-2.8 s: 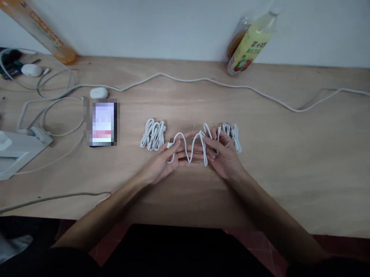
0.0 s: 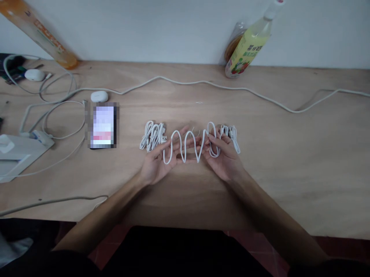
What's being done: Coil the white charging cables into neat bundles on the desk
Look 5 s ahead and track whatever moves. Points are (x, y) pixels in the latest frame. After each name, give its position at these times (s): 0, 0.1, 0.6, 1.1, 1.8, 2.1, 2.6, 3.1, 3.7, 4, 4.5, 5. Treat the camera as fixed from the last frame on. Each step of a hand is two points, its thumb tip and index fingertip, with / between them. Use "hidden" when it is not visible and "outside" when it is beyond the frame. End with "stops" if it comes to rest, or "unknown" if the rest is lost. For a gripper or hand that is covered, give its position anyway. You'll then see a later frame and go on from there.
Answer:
left hand: (175, 138)/(189, 123) (174, 138)/(189, 123) (173, 136)/(190, 124) (171, 136)/(190, 125) (171, 138)/(189, 125) (171, 138)/(188, 124) (171, 137)/(188, 123) (169, 136)/(187, 123) (169, 136)/(188, 124) (168, 136)/(186, 124) (172, 138)/(191, 127) (183, 143)/(191, 125)
right hand: (206, 137)/(215, 139) (207, 137)/(214, 138) (205, 137)/(216, 138) (206, 137)/(215, 140) (205, 135)/(215, 140) (205, 135)/(214, 140) (205, 135)/(209, 135) (204, 134)/(202, 132) (199, 135)/(199, 137) (197, 137)/(196, 142) (201, 133)/(203, 138) (202, 134)/(204, 138)

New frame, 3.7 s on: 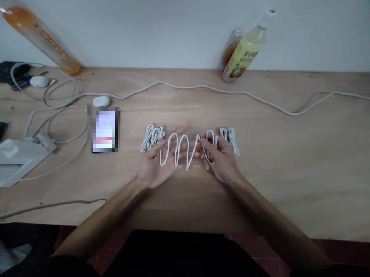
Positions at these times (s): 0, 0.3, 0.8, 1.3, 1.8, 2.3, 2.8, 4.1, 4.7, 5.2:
left hand: (170, 139)/(187, 127) (168, 139)/(186, 127) (172, 141)/(191, 130) (183, 146)/(191, 128) (186, 151)/(198, 134) (182, 146)/(197, 136) (180, 144)/(195, 135) (176, 142)/(191, 134) stops

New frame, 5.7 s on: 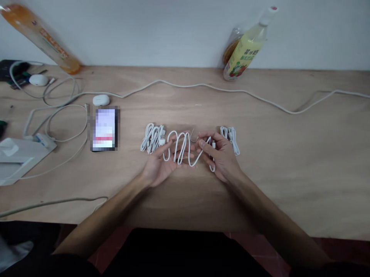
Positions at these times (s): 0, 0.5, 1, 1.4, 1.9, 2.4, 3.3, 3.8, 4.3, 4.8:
white USB charging cable: (187, 148) (182, 144) (177, 142) (181, 144) (184, 147) (186, 149) (186, 147) (185, 146) stops
left hand: (175, 140)/(189, 133) (167, 135)/(180, 122) (162, 133)/(175, 119) (168, 136)/(181, 125) (175, 139)/(186, 129) (177, 141)/(185, 131) (182, 144)/(187, 130) (181, 141)/(184, 131) (183, 141)/(185, 131) (191, 150)/(187, 136)
right hand: (196, 140)/(197, 138) (199, 137)/(196, 134) (193, 142)/(190, 139) (199, 135)/(194, 142) (197, 138)/(193, 145) (197, 139)/(195, 147) (199, 136)/(198, 146) (199, 137)/(191, 143) stops

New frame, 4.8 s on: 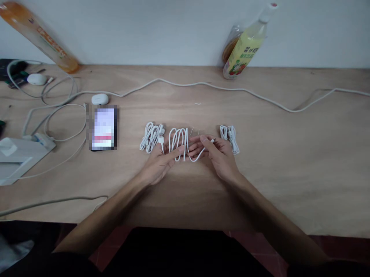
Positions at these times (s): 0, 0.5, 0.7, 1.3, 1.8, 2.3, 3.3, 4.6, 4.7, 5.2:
left hand: (191, 149)/(186, 135) (191, 150)/(186, 136) (191, 150)/(187, 133) (192, 150)/(188, 134) (192, 149)/(190, 140) (193, 154)/(193, 143) (190, 147)/(188, 137) (190, 146)/(186, 132) stops
right hand: (199, 135)/(189, 141) (195, 140)/(188, 140) (194, 140)/(188, 143) (191, 141)/(194, 143) (190, 142)/(190, 145) (184, 150)/(185, 151) (188, 148)/(192, 149) (195, 151)/(195, 151) (188, 151)/(192, 150) (188, 153)/(187, 153)

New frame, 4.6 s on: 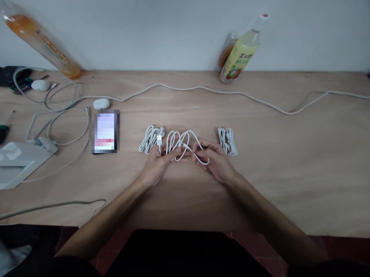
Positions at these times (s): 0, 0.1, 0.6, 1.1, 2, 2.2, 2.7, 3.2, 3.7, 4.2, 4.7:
left hand: (189, 148)/(185, 135) (188, 149)/(185, 135) (187, 148)/(186, 137) (186, 148)/(189, 145) (179, 140)/(185, 133) (175, 137)/(182, 128) (166, 138)/(175, 122) (158, 132)/(178, 125) (160, 131)/(179, 127) (174, 146)/(181, 123) (174, 151)/(180, 122)
right hand: (194, 153)/(194, 153) (187, 153)/(191, 153) (187, 156)/(186, 155) (187, 150)/(188, 146) (189, 146)/(190, 146) (191, 144)/(192, 145) (194, 141)/(190, 143) (199, 137)/(192, 144) (199, 138)/(192, 145) (202, 134)/(193, 143) (197, 137)/(193, 143)

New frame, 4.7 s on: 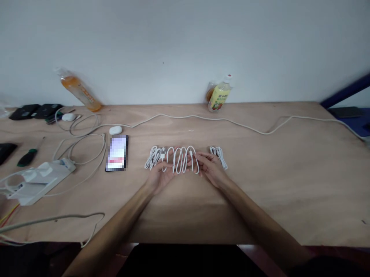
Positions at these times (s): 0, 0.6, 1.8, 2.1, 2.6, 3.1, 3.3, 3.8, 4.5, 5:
white USB charging cable: (180, 159) (181, 160) (180, 158) (180, 160) (181, 161) (183, 163) (183, 165) (182, 167) (186, 178) (183, 186)
left hand: (175, 165)/(179, 142) (176, 166)/(182, 144) (172, 160)/(177, 141) (173, 161)/(178, 143) (174, 160)/(180, 144) (180, 162)/(188, 147) (183, 164)/(191, 151) (191, 181)/(186, 174) (190, 189)/(192, 191) (190, 192)/(197, 165)
right hand: (192, 154)/(190, 159) (192, 153)/(189, 160) (194, 154)/(194, 157) (191, 159)/(191, 158) (190, 161)/(190, 161) (187, 164)/(189, 164) (186, 165)/(188, 166) (184, 170)/(186, 170) (183, 183)/(174, 177) (185, 175)/(186, 184)

